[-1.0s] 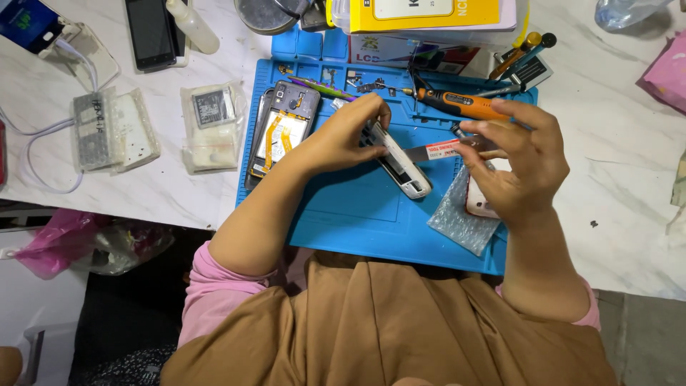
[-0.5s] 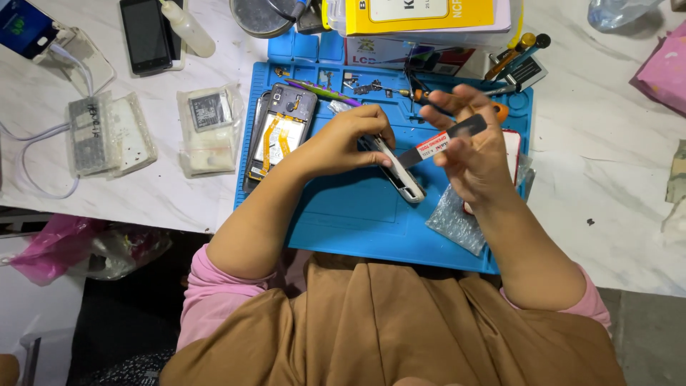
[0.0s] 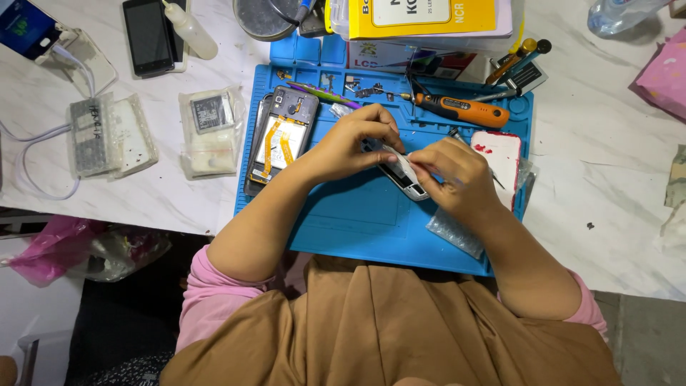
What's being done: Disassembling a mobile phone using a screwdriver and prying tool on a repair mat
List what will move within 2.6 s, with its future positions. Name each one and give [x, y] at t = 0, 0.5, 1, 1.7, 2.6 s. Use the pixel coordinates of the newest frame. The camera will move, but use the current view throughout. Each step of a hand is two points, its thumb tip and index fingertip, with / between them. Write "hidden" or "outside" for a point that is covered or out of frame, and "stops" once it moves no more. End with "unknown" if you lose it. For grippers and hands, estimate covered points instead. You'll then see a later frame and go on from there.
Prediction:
white mobile phone: [393, 168] [396, 169] [393, 166] [406, 135] [418, 121]
flat metal prying tool with red and white label: [413, 174] [415, 177] [419, 186] [516, 151] [499, 149]
left hand: [401, 160]/[397, 152] [398, 156]/[398, 151] [399, 158]/[395, 150] [386, 122]/[383, 112] [394, 137]/[378, 91]
right hand: [411, 161]/[407, 159] [417, 162]/[406, 166] [414, 164]/[405, 168] [480, 138]/[482, 135] [454, 143]/[468, 135]

